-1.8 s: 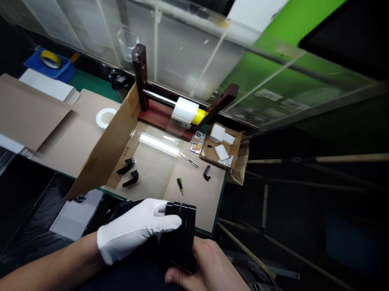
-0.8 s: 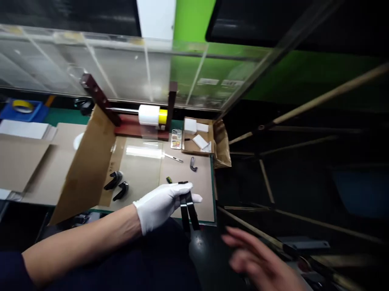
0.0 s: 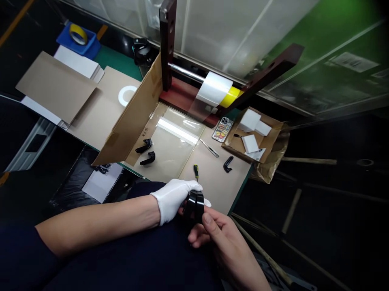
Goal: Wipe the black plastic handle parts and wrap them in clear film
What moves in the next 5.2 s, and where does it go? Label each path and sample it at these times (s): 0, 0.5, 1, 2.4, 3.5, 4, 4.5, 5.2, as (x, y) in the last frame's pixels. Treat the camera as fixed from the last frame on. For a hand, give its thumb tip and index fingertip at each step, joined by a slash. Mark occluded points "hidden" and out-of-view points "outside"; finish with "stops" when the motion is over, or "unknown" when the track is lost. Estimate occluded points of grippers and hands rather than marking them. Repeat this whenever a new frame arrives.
black L-shaped plastic handle: (191, 205) (196, 200) (197, 193) (183, 178) (175, 187) (172, 191) (168, 193) (163, 192)
black L-shaped plastic handle: (199, 207) (204, 201) (207, 198) (196, 179) (208, 186) stops
white wiping sponge: (250, 144) (250, 144) (250, 144) (250, 144) (251, 141) (179, 186) (175, 185) (174, 180)
left hand: (206, 186)/(206, 198) (213, 178)/(219, 183) (218, 212)/(218, 210) (187, 171)/(189, 176) unknown
right hand: (200, 211)/(183, 211) (194, 217)/(192, 207) (188, 238)/(196, 215) (194, 187)/(197, 181) (251, 141)/(257, 144) (174, 192)/(170, 184) (170, 193)/(165, 185) (172, 185)/(170, 177)

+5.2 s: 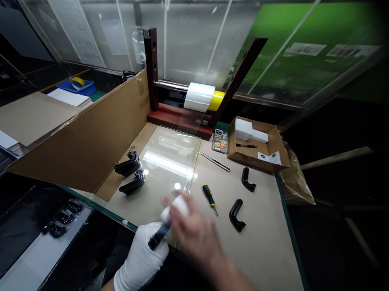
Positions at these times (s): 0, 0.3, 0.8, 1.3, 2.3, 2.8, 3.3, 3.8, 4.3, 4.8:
black L-shaped plastic handle: (160, 234) (166, 239) (162, 240) (174, 221) (160, 226) (163, 226) (179, 216) (166, 219) (164, 223) (162, 226)
white wiping sponge: (176, 209) (196, 238) (176, 230) (189, 203) (172, 215) (174, 220) (163, 239) (194, 219) (171, 235) (173, 236)
left hand: (168, 236)/(164, 256) (168, 252)/(159, 258) (184, 238)/(184, 242) (183, 239)/(185, 240) (164, 225)/(167, 220) (169, 225)/(176, 223) (167, 213)/(175, 214) (163, 208)/(168, 218) (181, 248)/(181, 225) (178, 227)/(177, 229)
right hand: (175, 216)/(168, 201) (188, 207)/(172, 205) (179, 231)/(172, 213) (187, 210)/(177, 198) (177, 210)/(167, 205) (178, 217)/(171, 203) (177, 213)/(171, 196) (199, 199)/(193, 187) (175, 218)/(164, 208) (184, 212)/(174, 203)

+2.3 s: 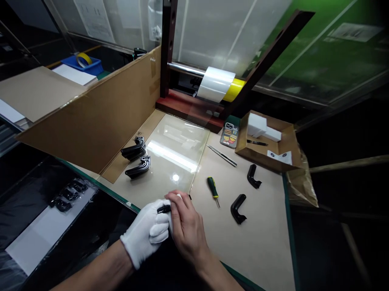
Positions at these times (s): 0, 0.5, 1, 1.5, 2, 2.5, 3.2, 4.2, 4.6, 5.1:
black L-shaped plastic handle: (167, 209) (172, 208) (187, 200) (175, 202) (172, 205) (169, 208) (162, 180) (161, 186) stops
black L-shaped plastic handle: (236, 209) (236, 209) (236, 209) (236, 209) (236, 209) (236, 209) (236, 209) (188, 206) (175, 217) (178, 218)
white wiping sponge: (178, 200) (181, 204) (169, 220) (200, 205) (176, 218) (179, 219) (217, 246) (182, 217) (202, 188) (203, 206)
left hand: (170, 208)/(174, 203) (177, 208)/(184, 207) (175, 197)/(182, 198) (171, 192)/(175, 201) (188, 230)/(189, 209) (184, 210)/(183, 212) (164, 188)/(163, 187) (191, 218)/(188, 228) (179, 226)/(171, 232) (182, 234)/(173, 232)
right hand: (184, 195)/(174, 189) (185, 202)/(178, 188) (184, 198)/(178, 182) (208, 186)/(201, 175) (181, 203)/(170, 192) (191, 198)/(181, 189) (211, 250)/(215, 235) (186, 217)/(176, 201) (202, 193)/(193, 185) (201, 197)/(193, 190)

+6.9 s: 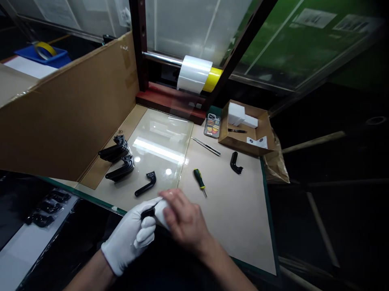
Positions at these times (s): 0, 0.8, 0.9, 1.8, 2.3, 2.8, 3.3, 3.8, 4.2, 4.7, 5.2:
black L-shaped plastic handle: (149, 213) (163, 207) (166, 210) (155, 219) (161, 210) (159, 210) (148, 186) (149, 186) (146, 183) (145, 188) (145, 188)
black L-shaped plastic handle: (235, 163) (235, 163) (235, 163) (235, 163) (235, 163) (235, 163) (235, 163) (236, 160) (218, 212) (171, 210) (156, 218)
white wiping sponge: (162, 213) (177, 195) (195, 195) (168, 208) (173, 220) (189, 195) (186, 231) (244, 169) (227, 232) (177, 231) (171, 207)
left hand: (159, 213)/(164, 202) (158, 199)/(166, 202) (158, 199)/(167, 203) (167, 237)/(167, 225) (172, 208)/(157, 225) (170, 208)/(154, 223) (154, 193)/(149, 201) (160, 197)/(162, 194) (150, 187)/(146, 189) (157, 207)/(158, 204) (171, 218)/(165, 226)
right hand: (175, 200)/(167, 185) (181, 192)/(175, 177) (196, 184)/(192, 171) (172, 203)/(163, 188) (181, 198)/(173, 184) (189, 186)/(180, 179) (180, 238)/(183, 208) (234, 167)/(243, 161) (223, 222)/(220, 206) (165, 235)/(181, 208) (171, 210)/(160, 196)

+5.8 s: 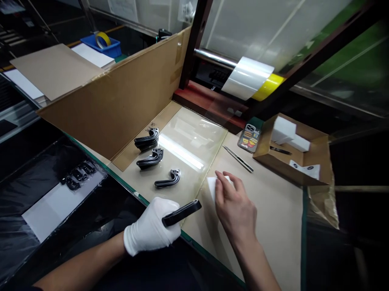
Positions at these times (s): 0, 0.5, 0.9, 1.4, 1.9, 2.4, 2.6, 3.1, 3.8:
black L-shaped plastic handle: (181, 213) (185, 221) (197, 236) (191, 226) (176, 213) (173, 213) (186, 208) (185, 207) (185, 215)
white wiping sponge: (213, 188) (201, 206) (198, 220) (195, 215) (187, 212) (193, 215) (195, 212) (200, 205) (215, 251)
left hand: (177, 224)/(169, 225) (178, 232)/(174, 232) (208, 231)/(208, 233) (197, 230)/(202, 229) (183, 208)/(189, 205) (176, 214)/(184, 210) (182, 207)/(192, 210) (181, 198)/(189, 201) (179, 206)/(184, 207)
right hand: (215, 187)/(210, 175) (208, 201)/(200, 189) (200, 211)/(193, 195) (206, 202)/(198, 191) (196, 199)/(187, 186) (206, 200)/(200, 185) (195, 211)/(189, 198) (199, 207)/(198, 185) (214, 222)/(205, 209)

